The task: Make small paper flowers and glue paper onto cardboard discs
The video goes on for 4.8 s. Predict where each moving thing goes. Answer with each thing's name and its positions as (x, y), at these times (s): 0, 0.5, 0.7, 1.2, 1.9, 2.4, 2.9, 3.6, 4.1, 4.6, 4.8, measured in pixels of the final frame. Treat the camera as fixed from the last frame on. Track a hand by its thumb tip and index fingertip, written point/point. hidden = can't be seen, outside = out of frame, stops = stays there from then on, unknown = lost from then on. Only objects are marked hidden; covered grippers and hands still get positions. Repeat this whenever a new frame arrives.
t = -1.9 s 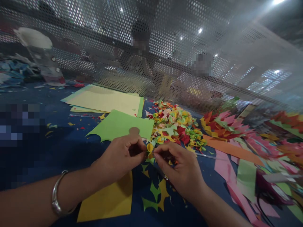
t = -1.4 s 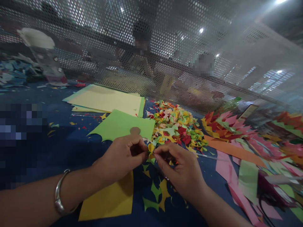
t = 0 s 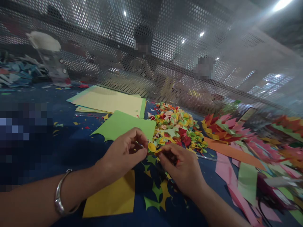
small yellow paper flower: (152, 148) (154, 148) (169, 138) (184, 116) hidden hidden hidden hidden hidden hidden hidden
green paper sheet with scalloped edge: (125, 126) (125, 126) (125, 126) (125, 126) (128, 130) (129, 128) (135, 125) (148, 117) (166, 122) (168, 121) (170, 120)
large brown cardboard disc: hidden hidden hidden hidden (106, 164) (106, 164) (106, 164) (106, 164) (106, 164) (107, 163) (110, 155)
yellow paper square: (112, 195) (112, 195) (112, 195) (112, 195) (112, 195) (112, 195) (112, 195) (112, 195) (112, 195) (112, 195) (117, 188)
left hand: (149, 150)/(146, 144) (148, 141)/(144, 147) (146, 144)/(146, 146) (137, 132)/(137, 131) (117, 120)/(122, 117) (117, 129)/(112, 114) unknown
right hand: (161, 154)/(161, 159) (163, 153)/(161, 157) (173, 141)/(174, 144) (187, 114)/(189, 115) (175, 140)/(177, 143) (174, 145)/(175, 147) (172, 147)/(173, 149) (170, 143)/(170, 145) (173, 139)/(174, 146) stops

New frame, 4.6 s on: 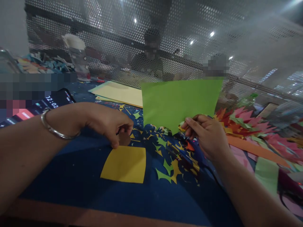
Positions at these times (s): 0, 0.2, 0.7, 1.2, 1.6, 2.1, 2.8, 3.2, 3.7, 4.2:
green paper sheet with scalloped edge: (179, 103) (180, 102) (180, 102) (174, 105) (163, 110) (161, 112) (152, 104) (155, 104) (157, 110) (158, 111)
large brown cardboard disc: (122, 139) (125, 132) (141, 127) (156, 122) (159, 129) (159, 131) (160, 126) stops
yellow paper square: (125, 164) (134, 153) stops
left hand: (117, 145)/(126, 138) (128, 133)/(128, 132) unknown
right hand: (184, 118)/(185, 127) (185, 118)/(185, 127) (186, 118)/(187, 126) (184, 121)/(188, 115) (161, 138)/(163, 121) (163, 140)/(162, 125) (168, 125)/(167, 136) (171, 124)/(174, 130) stops

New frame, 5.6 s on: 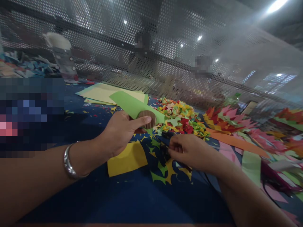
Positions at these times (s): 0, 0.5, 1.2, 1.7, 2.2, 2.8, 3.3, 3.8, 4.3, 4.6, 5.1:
green paper sheet with scalloped edge: (135, 106) (133, 107) (134, 109) (134, 106) (131, 105) (138, 110) (140, 107) (143, 106) (143, 104) (142, 99) (152, 101)
large brown cardboard disc: (146, 120) (146, 119) (147, 121) (147, 117) (144, 115) (151, 121) (150, 120) (151, 122) (148, 120) (146, 117) (151, 125)
small dark scissors: (169, 150) (167, 136) (157, 132) (163, 128) (163, 129) (166, 128) (165, 128) (166, 129) stops
left hand: (154, 118)/(150, 117) (155, 116)/(152, 115) (154, 117)/(153, 120) (155, 113)/(153, 118) (152, 110)/(150, 110) (158, 118)/(154, 119) (158, 117)/(153, 124) (161, 120)/(158, 122) (157, 118)/(157, 116) (154, 117)/(154, 114) (159, 124)/(159, 114)
right hand: (174, 152)/(175, 155) (172, 131)/(174, 135) (160, 132)/(162, 135) (164, 126)/(165, 127) (163, 123)/(164, 134) (165, 122)/(168, 136) (164, 123)/(170, 139) (166, 122)/(171, 140) (167, 124)/(169, 138) (168, 124)/(166, 136) (168, 124)/(172, 140)

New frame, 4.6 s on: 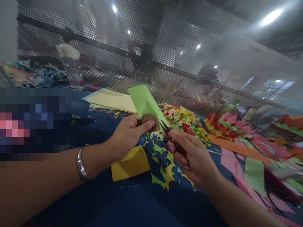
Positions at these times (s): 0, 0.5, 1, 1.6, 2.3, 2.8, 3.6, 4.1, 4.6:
green paper sheet with scalloped edge: (146, 106) (155, 107) (155, 107) (158, 108) (162, 109) (174, 113) (176, 115) (179, 118) (181, 123)
large brown cardboard disc: (150, 123) (155, 130) (156, 130) (156, 129) (156, 130) (157, 131) (158, 132) stops
left hand: (157, 123)/(157, 120) (162, 130)/(162, 120) (164, 131)/(163, 124) (163, 129)/(163, 125) (164, 132)/(164, 127) (165, 134)/(166, 130) (167, 137)/(167, 132) (166, 138)/(165, 131) (163, 141)/(166, 134)
right hand: (171, 130)/(169, 141) (171, 130)/(175, 145) (171, 130)/(175, 142) (172, 131)/(175, 140) (172, 131)/(172, 138) (173, 132)/(172, 139) (174, 133)/(172, 139) (174, 134)/(173, 140) (173, 136)/(174, 144)

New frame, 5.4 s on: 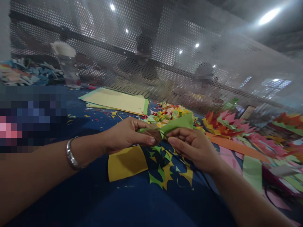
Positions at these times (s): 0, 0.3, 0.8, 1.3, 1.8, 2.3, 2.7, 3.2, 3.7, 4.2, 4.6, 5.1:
green paper sheet with scalloped edge: (178, 123) (178, 123) (177, 123) (175, 123) (173, 119) (182, 121) (187, 127) stops
large brown cardboard disc: (152, 136) (152, 137) (151, 139) (151, 139) (152, 137) (158, 137) (157, 133) (155, 130) (157, 132) (157, 132) (157, 132) (157, 134)
small dark scissors: (165, 137) (165, 137) (164, 138) (163, 139) (162, 133) (172, 129) (171, 130) (166, 132) (167, 132) stops
left hand: (158, 143)/(160, 139) (157, 144)/(160, 140) (155, 147)/(159, 144) (155, 149)/(160, 144) (156, 148)/(159, 140) (163, 145)/(160, 145) (162, 134)/(162, 137) (159, 133)/(157, 138) (161, 134)/(158, 141) (161, 134)/(156, 142) (162, 134)/(156, 143) (161, 136)/(157, 145)
right hand: (167, 139)/(166, 141) (166, 140)/(165, 142) (164, 142)/(164, 143) (164, 142)/(163, 142) (162, 139)/(162, 135) (164, 137)/(166, 138) (163, 136)/(165, 137) (164, 135)/(164, 142) (166, 137)/(167, 146) (168, 136)/(170, 147) (168, 137)/(171, 148) (168, 137)/(170, 150)

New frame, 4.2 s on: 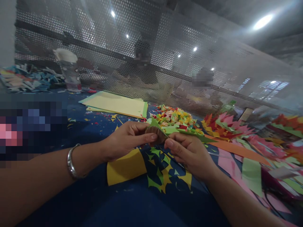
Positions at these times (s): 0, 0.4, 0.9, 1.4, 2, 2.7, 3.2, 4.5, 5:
large brown cardboard disc: (155, 135) (155, 135) (155, 137) (155, 137) (155, 138) (154, 136) (154, 138) (150, 143) (150, 142)
small dark scissors: (166, 136) (166, 137) (166, 137) (166, 137) (166, 137) (167, 137) (167, 139) (163, 144) (162, 142)
left hand: (159, 137)/(155, 145) (160, 137)/(155, 146) (159, 139)/(156, 148) (160, 138)/(154, 144) (160, 140)/(155, 143) (159, 140)/(156, 144) (159, 143)/(158, 146) (155, 150)/(151, 153) (155, 149)/(149, 152)
right hand: (165, 139)/(168, 150) (166, 140)/(169, 151) (166, 141)/(169, 153) (166, 139)/(170, 152) (166, 139)/(168, 152) (167, 140)/(170, 152) (166, 141)/(171, 153) (162, 146)/(175, 157) (162, 143)/(170, 156)

